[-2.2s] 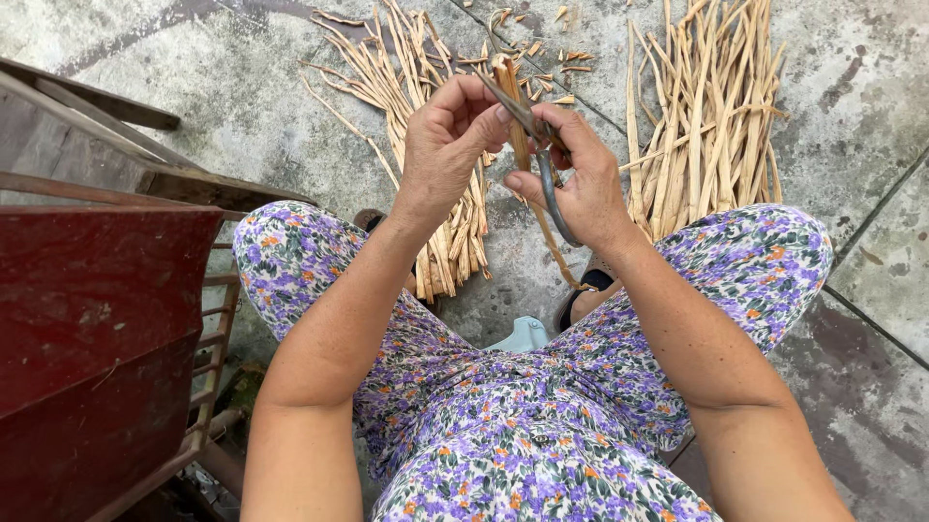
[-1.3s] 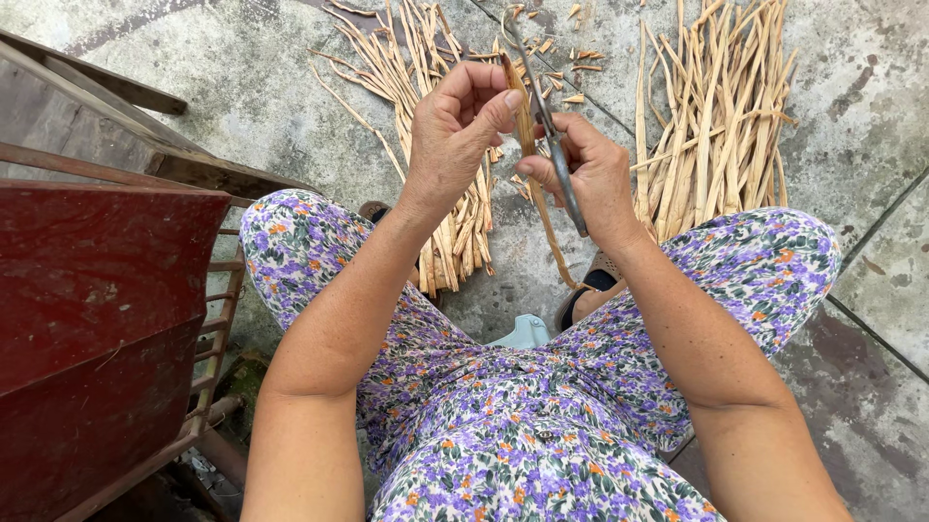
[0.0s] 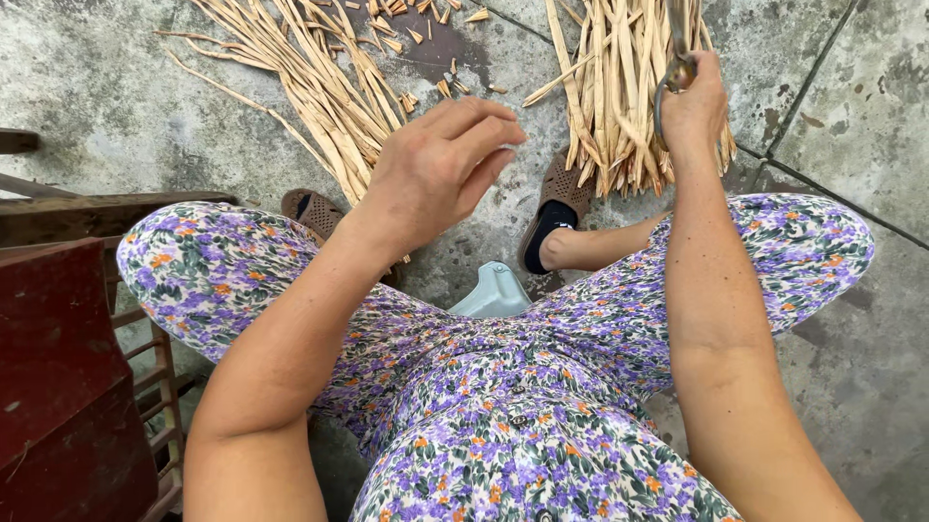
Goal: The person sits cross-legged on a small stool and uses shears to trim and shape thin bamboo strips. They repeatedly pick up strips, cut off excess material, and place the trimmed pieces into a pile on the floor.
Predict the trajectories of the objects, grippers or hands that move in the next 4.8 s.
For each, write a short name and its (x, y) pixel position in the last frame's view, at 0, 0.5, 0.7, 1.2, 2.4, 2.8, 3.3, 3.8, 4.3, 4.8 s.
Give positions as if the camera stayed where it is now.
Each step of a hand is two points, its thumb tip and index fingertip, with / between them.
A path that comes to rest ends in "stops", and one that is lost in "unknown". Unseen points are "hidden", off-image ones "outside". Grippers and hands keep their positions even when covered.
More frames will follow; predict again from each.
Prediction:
large metal shears: (678, 55) (497, 138) (476, 146) (413, 147) hidden (426, 111) (443, 106) (496, 42) outside (484, 39)
thin tan bamboo strip: hidden hidden hidden hidden hidden (431, 137) (433, 136) (472, 89) (516, 75) (470, 127)
left hand: (517, 154)/(522, 137) (460, 414)/(495, 424) (454, 375)/(482, 380) (478, 262)/(486, 233) (444, 176)/(455, 152) (447, 184)/(456, 179) (447, 177)/(448, 173) (433, 207)/(422, 196) (452, 164)/(456, 138) (495, 178)/(510, 162)
right hand: (660, 88)/(683, 65) (501, 159)/(506, 133) (475, 168)/(484, 142) (406, 166)/(414, 140) (422, 138)/(409, 138) (412, 127)/(400, 119) (422, 121)/(419, 115) (461, 68)/(472, 47) (492, 31)/outside (453, 87)/(458, 56)

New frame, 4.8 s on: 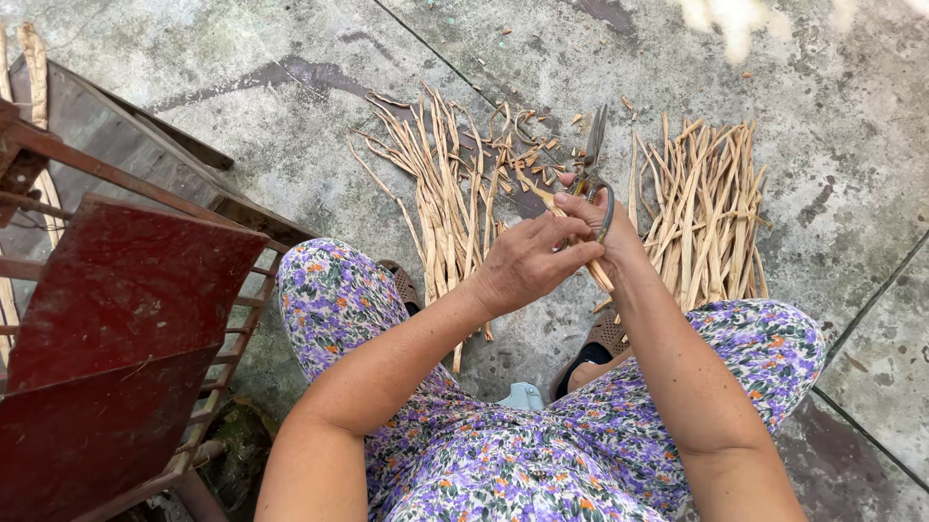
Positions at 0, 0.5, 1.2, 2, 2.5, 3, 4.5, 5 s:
large metal shears: (589, 173) (578, 176) (568, 177) (551, 192) (549, 195) (560, 186) (600, 242) (622, 160)
thin tan bamboo strip: (566, 222) (539, 204) (521, 202) (524, 231) (530, 247) (516, 224) (452, 141) (500, 161)
left hand: (579, 257)/(598, 244) (557, 213)/(558, 186) (500, 158)/(514, 141) (519, 179)/(524, 171) (519, 176)/(525, 172) (511, 164)/(512, 154) (453, 146)/(463, 137) (482, 185)/(484, 175)
right hand: (559, 196)/(566, 179) (543, 221)/(556, 181) (540, 208)/(563, 169) (521, 240)/(552, 180) (523, 237)/(542, 185) (544, 209)/(541, 205) (565, 253)/(562, 219) (592, 196)/(621, 156)

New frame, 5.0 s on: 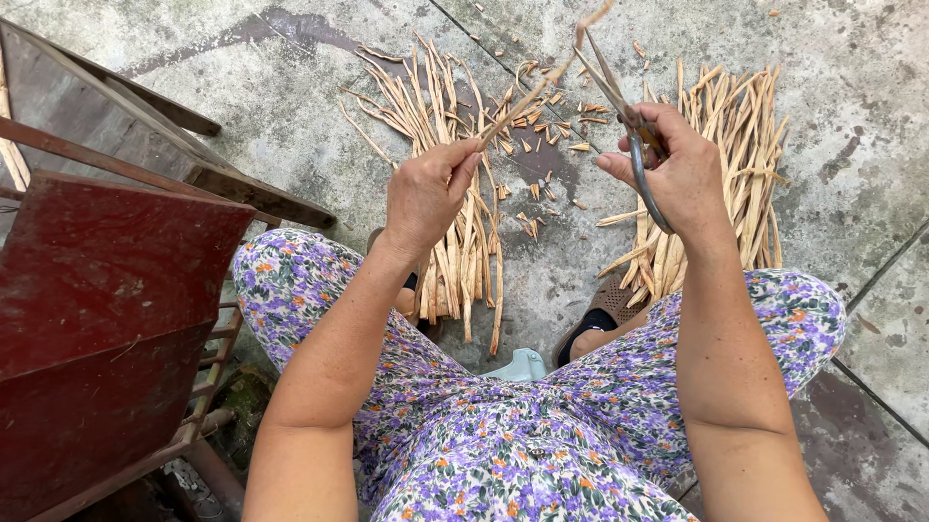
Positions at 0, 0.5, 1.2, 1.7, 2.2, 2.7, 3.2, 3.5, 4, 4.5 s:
large metal shears: (631, 122) (631, 125) (529, 192) (756, 182) (519, 226) (511, 253) (508, 249) (536, 202) (605, 131) (599, 146)
thin tan bamboo strip: (496, 128) (483, 136) (487, 154) hidden hidden hidden hidden hidden hidden hidden
thin tan bamboo strip: (499, 258) (499, 258) (499, 258) (499, 258) (499, 258) (499, 258) (505, 238) (523, 219) (573, 158) (514, 204)
left hand: (477, 156)/(479, 145) (468, 158)/(469, 150) (413, 74)/(429, 75) unknown
right hand: (598, 164)/(630, 116) (595, 149)/(616, 122) (513, 221)/(519, 194) (743, 180)/(774, 167) (514, 245)/(529, 236) (505, 266)/(523, 253) (509, 261)/(523, 249) (521, 212)/(536, 205) (583, 140)/(587, 137) (569, 170)/(584, 146)

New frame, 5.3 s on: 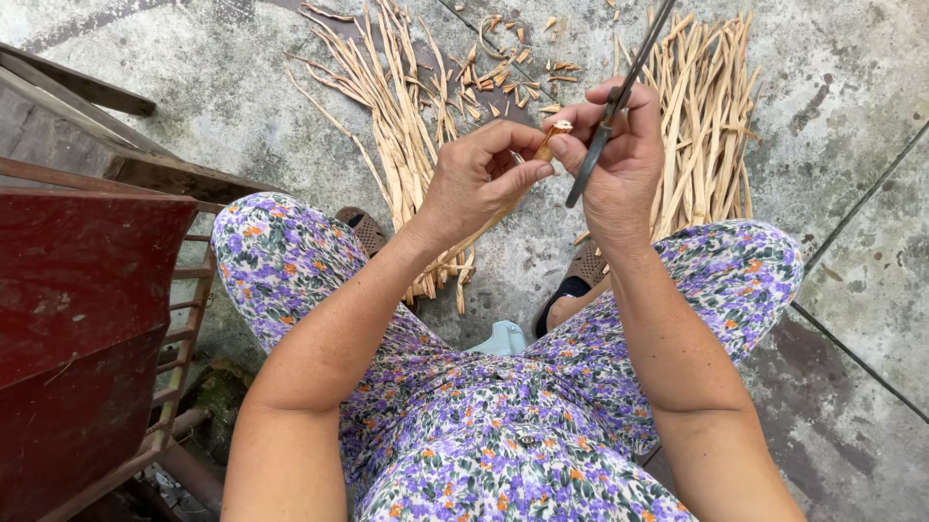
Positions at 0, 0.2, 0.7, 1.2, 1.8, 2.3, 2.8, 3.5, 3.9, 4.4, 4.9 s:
large metal shears: (615, 104) (598, 111) (534, 139) (534, 143) (530, 137) (554, 131) (615, 106) (498, 220) (486, 250) (591, 176) (584, 125)
thin tan bamboo strip: (531, 162) (515, 192) (500, 200) (506, 212) (503, 208) (513, 155) (556, 113) (434, 150) (396, 143) (393, 58) (520, 125)
left hand: (549, 170)/(543, 149) (526, 146)/(531, 124) (502, 122)/(494, 114) (508, 124)/(500, 120) (506, 122)/(500, 117) (517, 140)/(508, 122) (541, 188)/(547, 178) (398, 49)/(411, 35) (313, 16)/(350, 4) (413, 79)/(427, 62) (496, 160)/(507, 128)
right hand: (551, 139)/(594, 101) (544, 153)/(582, 94) (504, 203)/(535, 125) (501, 199)/(531, 133) (501, 190)/(522, 133) (539, 144)/(529, 147) (576, 120)/(575, 101) (491, 246)/(488, 221) (489, 272)/(488, 247) (569, 211)/(579, 170) (558, 178)/(589, 123)

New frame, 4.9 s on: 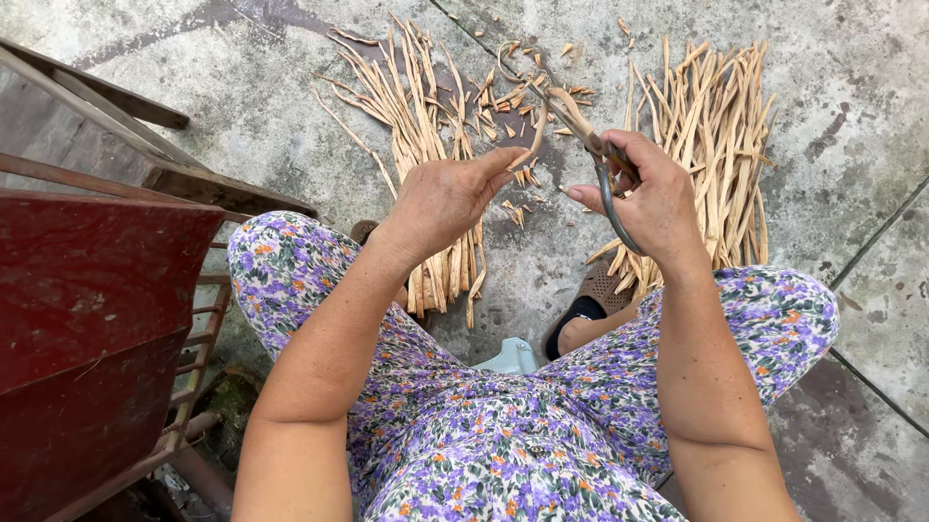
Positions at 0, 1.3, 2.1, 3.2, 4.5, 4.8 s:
large metal shears: (597, 145) (574, 188) (631, 197) (486, 233) (643, 164) (567, 151)
thin tan bamboo strip: (534, 145) (506, 132) (655, 194) hidden hidden hidden
thin tan bamboo strip: hidden hidden hidden (475, 118) (527, 221) (511, 181)
left hand: (511, 177)/(521, 147) (345, 46)/(338, 8) (393, 103)/(385, 106) (406, 106)/(383, 66) (559, 185)/(558, 173) (532, 200)/(539, 193)
right hand: (570, 196)/(602, 143) (558, 199)/(570, 181) (614, 201)/(625, 188) (488, 249)/(498, 236) (587, 180)/(623, 159) (539, 175)/(571, 144)

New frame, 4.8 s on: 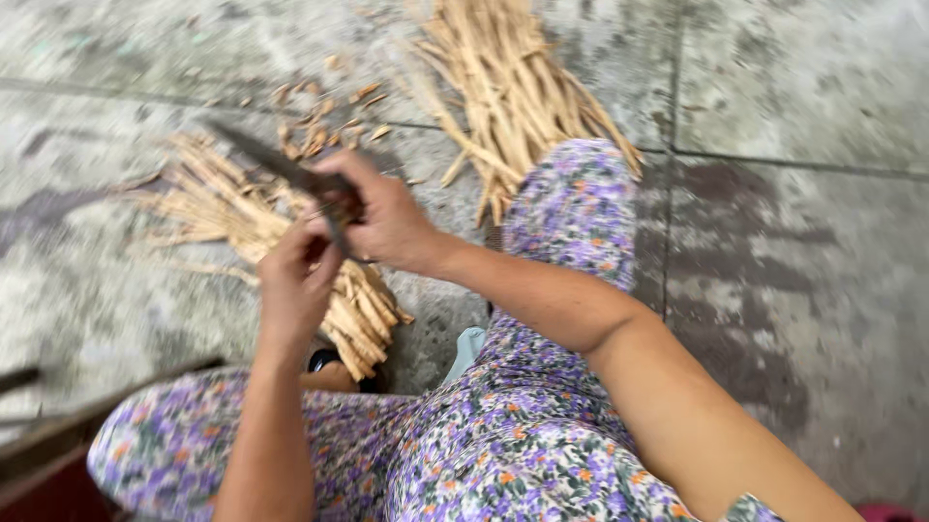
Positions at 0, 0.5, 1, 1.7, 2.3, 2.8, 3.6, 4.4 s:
large metal shears: (319, 186) (325, 174) (338, 181) (327, 202) (329, 202) (340, 169) (515, 81) (404, 253)
thin tan bamboo strip: (316, 232) (314, 243) (328, 228) (337, 231) (339, 227) (315, 230) hidden hidden
left hand: (339, 239)/(340, 229) (302, 233)/(308, 227) (275, 205)/(274, 198) (269, 206)/(275, 199) (269, 203)/(275, 197) (258, 214)/(256, 203) (339, 221)/(329, 209) (150, 242)/(138, 240)
right hand: (314, 222)/(318, 177) (320, 222)/(316, 159) (334, 246)/(328, 166) (326, 262)/(314, 195) (328, 258)/(319, 197) (334, 195)/(339, 195) (495, 87)/(503, 68) (405, 264)/(402, 247)

